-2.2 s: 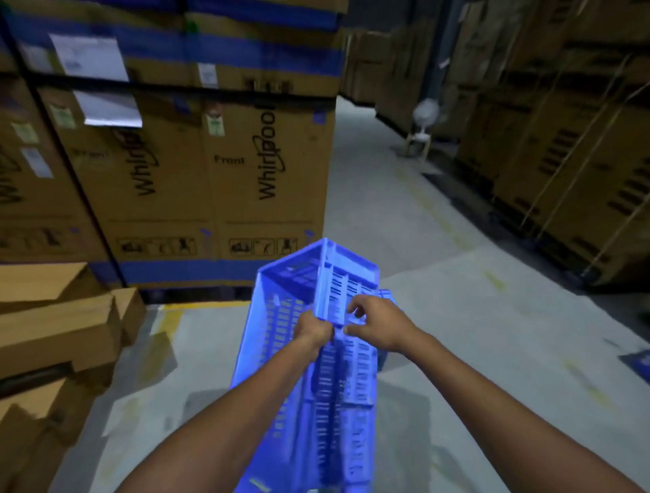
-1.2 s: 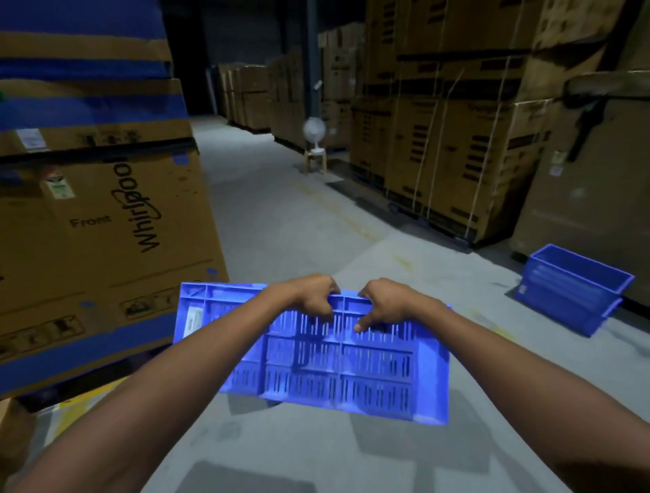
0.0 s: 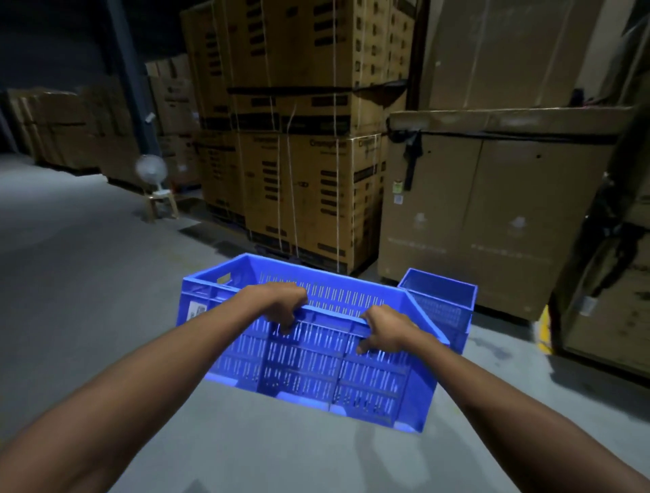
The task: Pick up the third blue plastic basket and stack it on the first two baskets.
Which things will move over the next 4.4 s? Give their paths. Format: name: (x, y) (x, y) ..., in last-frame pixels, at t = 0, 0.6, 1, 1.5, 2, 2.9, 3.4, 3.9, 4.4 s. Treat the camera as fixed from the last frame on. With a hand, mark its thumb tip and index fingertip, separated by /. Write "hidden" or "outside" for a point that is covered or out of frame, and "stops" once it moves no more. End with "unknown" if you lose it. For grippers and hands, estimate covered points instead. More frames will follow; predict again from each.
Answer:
blue plastic basket: (313, 341) (380, 251) (397, 233) (398, 218) (398, 231) (405, 264) (410, 265) (425, 270) (437, 274)
left hand: (282, 334)/(289, 318) (379, 259)/(380, 251) (400, 231)/(402, 226) (391, 222)/(388, 219) (390, 236)/(389, 236) (397, 266)/(400, 267) (403, 270)/(405, 269) (418, 273)/(420, 273) (429, 276)/(432, 277)
right hand: (359, 352)/(374, 336) (408, 257)/(413, 251) (422, 235)/(427, 230) (415, 222)/(416, 222) (414, 238)/(411, 239) (420, 273)/(418, 272) (424, 276)/(425, 275) (438, 281)/(442, 280) (450, 285)/(455, 284)

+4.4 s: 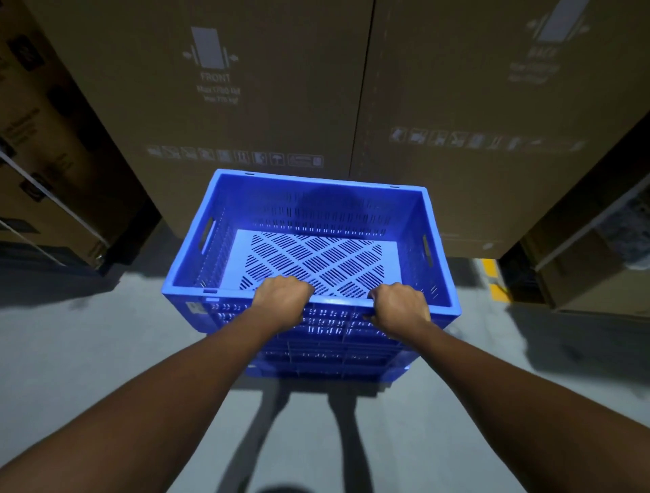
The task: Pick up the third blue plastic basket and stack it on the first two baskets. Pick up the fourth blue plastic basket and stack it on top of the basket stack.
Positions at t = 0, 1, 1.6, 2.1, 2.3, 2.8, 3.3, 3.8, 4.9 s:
blue plastic basket: (313, 259) (325, 263) (326, 277) (326, 277) (326, 277) (326, 277) (326, 277) (326, 277) hidden
left hand: (291, 300)/(300, 296) (319, 332)/(317, 269) outside unknown
right hand: (362, 314)/(375, 303) (389, 322)/(388, 290) (316, 118)/outside unknown

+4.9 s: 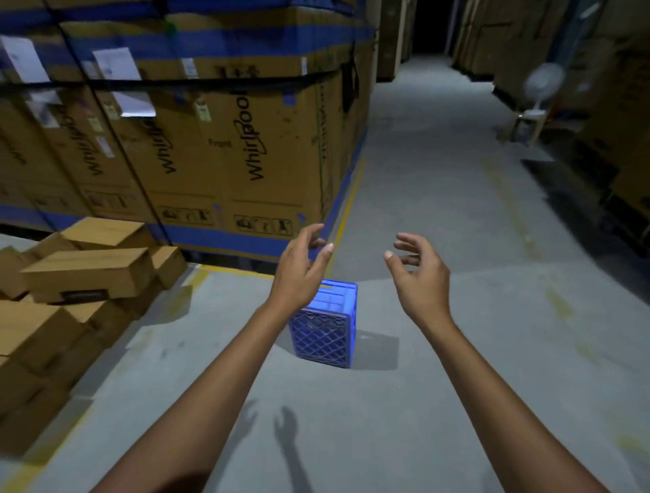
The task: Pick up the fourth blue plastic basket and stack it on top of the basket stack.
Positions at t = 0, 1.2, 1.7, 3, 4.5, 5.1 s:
blue plastic basket: (325, 323) (325, 323) (325, 317) (327, 333) (347, 259) (444, 284)
left hand: (329, 244)/(322, 226) (303, 266)/(301, 252) (314, 291)/(310, 279) (316, 306)/(306, 304) (319, 204)/(318, 184) (460, 210)/(455, 184)
right hand: (389, 255)/(397, 238) (328, 273)/(343, 254) (321, 298)/(335, 281) (333, 314)/(331, 297) (339, 218)/(348, 203) (479, 231)/(502, 229)

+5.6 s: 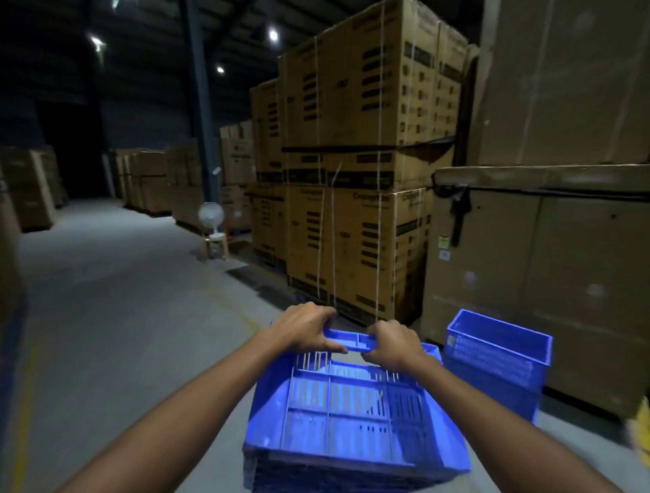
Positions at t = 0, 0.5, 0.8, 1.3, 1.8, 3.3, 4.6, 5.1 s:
blue plastic basket: (353, 412) (389, 334) (397, 311) (436, 305) (471, 286) (445, 254) (453, 298) (471, 302)
left hand: (350, 350)/(328, 330) (391, 291)/(382, 282) (403, 276)/(397, 264) (454, 275)/(448, 284) (470, 261)/(463, 261) (432, 260)/(433, 259) (443, 303)/(444, 301) (459, 307)/(460, 305)
right hand: (360, 354)/(368, 340) (408, 305)/(436, 308) (421, 293)/(446, 299) (450, 288)/(466, 292) (463, 266)/(468, 266) (451, 264)/(454, 262) (463, 308)/(464, 306) (481, 311)/(481, 310)

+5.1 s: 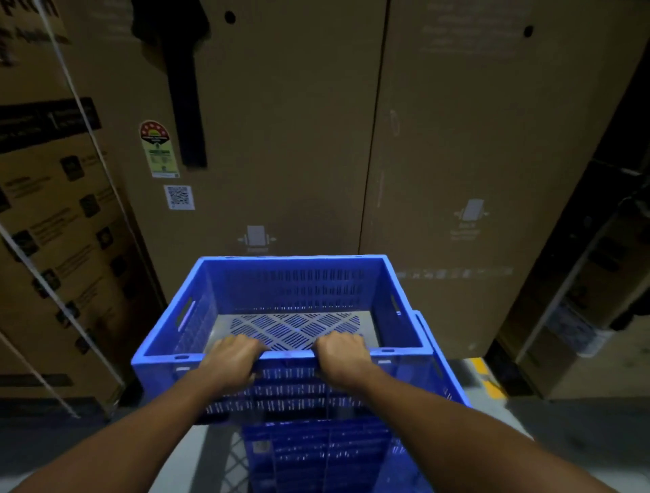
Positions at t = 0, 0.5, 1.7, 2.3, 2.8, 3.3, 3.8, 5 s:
blue plastic basket: (286, 335) (212, 351) (353, 342) (366, 341) (367, 338) (360, 334) (361, 335) (367, 339)
left hand: (256, 368)/(259, 356) (181, 392)/(180, 378) (326, 377)/(328, 370) (345, 382)/(342, 371) (300, 344)/(288, 331) (287, 351)/(278, 356) (304, 350)/(295, 358) (440, 342)/(414, 326)
right hand: (322, 361)/(319, 353) (253, 373)/(249, 363) (391, 378)/(396, 362) (402, 378)/(404, 363) (332, 404)/(328, 359) (287, 398)/(290, 367) (310, 399)/(308, 368) (443, 386)/(438, 355)

